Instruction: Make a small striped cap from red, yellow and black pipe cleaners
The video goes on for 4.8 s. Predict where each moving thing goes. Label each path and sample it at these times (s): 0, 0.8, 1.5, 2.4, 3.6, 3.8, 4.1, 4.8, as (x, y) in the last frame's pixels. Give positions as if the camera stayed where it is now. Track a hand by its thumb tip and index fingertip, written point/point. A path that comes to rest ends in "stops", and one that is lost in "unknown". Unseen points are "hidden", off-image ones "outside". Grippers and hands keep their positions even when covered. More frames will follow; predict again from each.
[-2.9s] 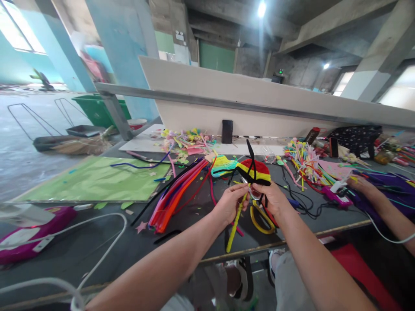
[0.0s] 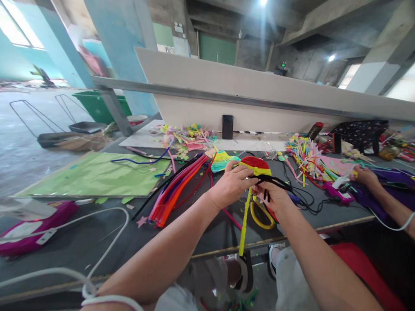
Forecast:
red, yellow and black pipe cleaner cap: (256, 170) (254, 172) (256, 176) (253, 185) (251, 185) (250, 185) (248, 182) (246, 182)
left hand: (251, 184)/(260, 183) (248, 181)/(247, 179) (251, 190)/(252, 185) (245, 197)/(247, 192) (247, 192)/(248, 192) (246, 192)/(246, 192) (243, 190)/(242, 191) (237, 191)/(239, 192)
right hand: (257, 182)/(259, 178) (250, 182)/(252, 178) (257, 180)/(257, 178) (254, 188)/(256, 188) (250, 192)/(251, 188) (247, 191)/(246, 190) (248, 188)/(249, 187) (250, 186)/(250, 186)

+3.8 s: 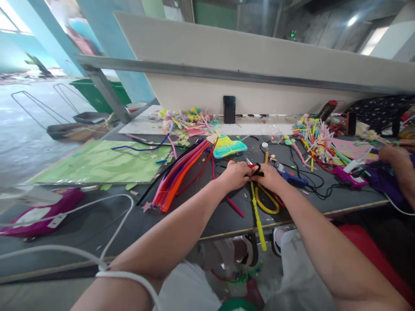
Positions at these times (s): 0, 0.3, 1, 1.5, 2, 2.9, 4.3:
red, yellow and black pipe cleaner cap: (254, 170) (252, 168) (250, 167) (253, 166) (250, 169) (252, 162) (250, 152)
left hand: (250, 177)/(250, 178) (247, 175)/(246, 177) (240, 176)/(243, 178) (246, 179)/(249, 183) (236, 169)/(239, 173) unknown
right hand: (251, 177)/(250, 175) (252, 173)/(253, 173) (254, 171)/(254, 172) (254, 170)/(255, 172) (258, 173)/(261, 176) (260, 168)/(258, 155) (255, 168)/(258, 168)

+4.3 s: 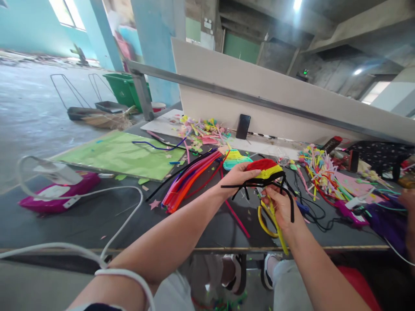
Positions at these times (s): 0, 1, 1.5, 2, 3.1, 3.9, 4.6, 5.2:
red, yellow and black pipe cleaner cap: (264, 172) (261, 173) (264, 182) (277, 182) (286, 180) (286, 170) (288, 194) (288, 203)
left hand: (263, 172)/(266, 169) (257, 171)/(262, 169) (263, 181)/(267, 178) (256, 177)/(265, 173) (266, 187)/(270, 176) (275, 202)/(273, 180) (270, 238)/(276, 217) (271, 244)/(275, 222)
right hand: (266, 188)/(267, 187) (282, 189)/(275, 188) (280, 194)/(271, 185) (284, 188)/(281, 185) (291, 183)/(298, 182) (329, 191)/(331, 181) (312, 203)/(313, 184) (299, 210)/(305, 186)

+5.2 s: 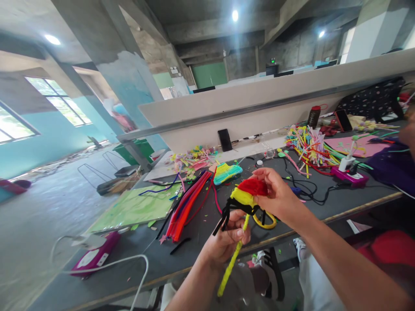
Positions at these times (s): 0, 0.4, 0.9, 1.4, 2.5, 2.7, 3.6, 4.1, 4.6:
red, yellow and black pipe cleaner cap: (248, 195) (249, 197) (251, 198) (247, 195) (246, 195) (246, 195) (250, 176) (256, 173) (251, 174)
left hand: (242, 236)/(246, 216) (244, 236)/(246, 217) (244, 237)/(248, 221) (238, 234)/(244, 216) (241, 237)/(246, 218) (241, 236)/(247, 218) (234, 202)/(242, 184) (238, 198)/(246, 182) (249, 189)/(249, 185)
right hand: (253, 198)/(254, 176) (253, 200)/(252, 180) (256, 198)/(253, 179) (256, 202)/(253, 180) (253, 207)/(251, 183) (252, 206)/(251, 182) (267, 170)/(260, 166) (263, 173)/(266, 169) (260, 172)/(260, 169)

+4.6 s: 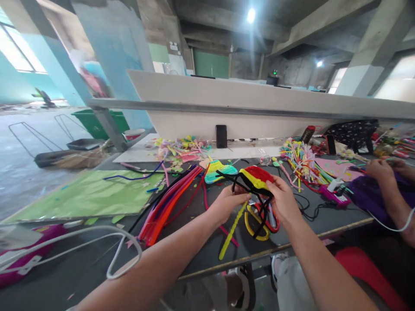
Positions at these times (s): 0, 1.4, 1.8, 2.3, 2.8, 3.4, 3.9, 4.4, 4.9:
red, yellow and black pipe cleaner cap: (256, 181) (238, 176) (237, 175) (255, 169) (245, 174) stops
left hand: (253, 196)/(251, 191) (237, 191)/(231, 194) (236, 190)/(230, 194) (231, 189)/(220, 178) (237, 188)/(237, 183) (233, 185)/(233, 185) (232, 184)/(231, 183) stops
right hand: (267, 180)/(266, 176) (247, 190)/(246, 189) (248, 188)/(249, 191) (264, 181)/(264, 183) (256, 186)/(256, 189) (253, 188)/(256, 194) (257, 187)/(259, 189) (264, 185)/(264, 186) (265, 185)/(265, 186)

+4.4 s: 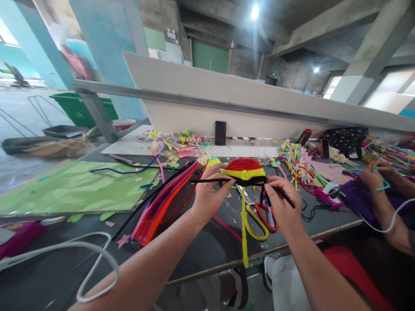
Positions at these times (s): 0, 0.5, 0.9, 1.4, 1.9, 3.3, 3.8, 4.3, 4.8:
left hand: (233, 181)/(232, 181) (234, 183)/(233, 182) (234, 183)/(232, 182) (231, 178)/(227, 176) (226, 175)/(221, 174) (224, 177)/(223, 171) (224, 177)/(222, 167) (226, 182)/(234, 172) (227, 181)/(228, 177)
right hand: (268, 187)/(268, 187) (270, 186)/(269, 188) (270, 186)/(270, 188) (272, 187)/(274, 188) (273, 187)/(274, 187) (268, 189)/(272, 189) (272, 184)/(276, 184) stops

